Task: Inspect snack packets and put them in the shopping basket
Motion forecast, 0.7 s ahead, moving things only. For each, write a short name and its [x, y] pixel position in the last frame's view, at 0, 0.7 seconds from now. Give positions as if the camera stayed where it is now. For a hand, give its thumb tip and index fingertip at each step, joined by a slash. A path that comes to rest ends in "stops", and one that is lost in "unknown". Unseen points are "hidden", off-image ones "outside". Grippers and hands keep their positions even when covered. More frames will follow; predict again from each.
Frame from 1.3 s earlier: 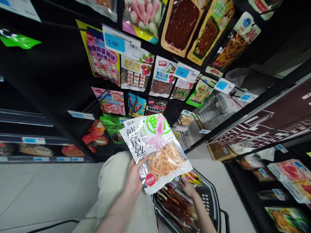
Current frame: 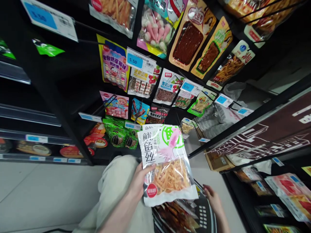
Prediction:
white shredded squid packet: [168, 166] [175, 182]
stack of shredded squid packets: [163, 163] [173, 170]
left hand: [156, 164]/[153, 157] [164, 176]/[161, 169]
right hand: [206, 183]/[203, 183] [190, 194]/[195, 175]

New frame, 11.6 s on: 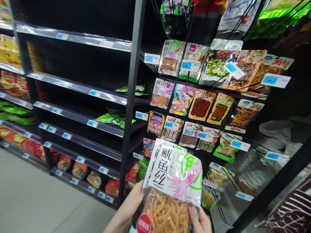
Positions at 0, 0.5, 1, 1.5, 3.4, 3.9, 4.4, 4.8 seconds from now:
white shredded squid packet: [170, 193] [171, 192] [245, 213] [241, 220] hidden hidden hidden [170, 196]
stack of shredded squid packets: [159, 181] [161, 181] [162, 188] [160, 187] [154, 178] [155, 179] [158, 186] [163, 182]
left hand: [156, 191]/[157, 172] [157, 191]/[160, 174] [155, 189]/[157, 177] [154, 187]/[156, 178] [157, 187]/[153, 177] [158, 187]/[153, 177] [157, 186]/[156, 177] [161, 190]/[163, 178]
right hand: [190, 203]/[184, 199] [192, 205]/[186, 201] [208, 214]/[194, 221] [205, 228]/[199, 229] unknown

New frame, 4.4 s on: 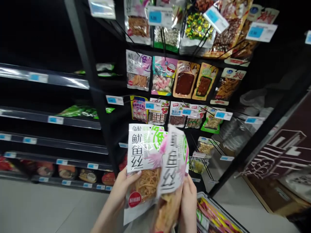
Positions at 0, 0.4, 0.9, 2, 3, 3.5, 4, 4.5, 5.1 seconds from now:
white shredded squid packet: hidden [159, 176] [157, 176] [174, 164] [156, 174] stops
stack of shredded squid packets: [145, 170] [149, 166] [150, 164] [147, 166] [142, 151] stops
left hand: [143, 171]/[142, 162] [146, 174]/[149, 162] [146, 173]/[149, 162] [145, 170]/[142, 160] [137, 178]/[136, 163] [136, 178]/[135, 163] [136, 177]/[135, 163] [137, 177]/[135, 163] [137, 175]/[137, 163]

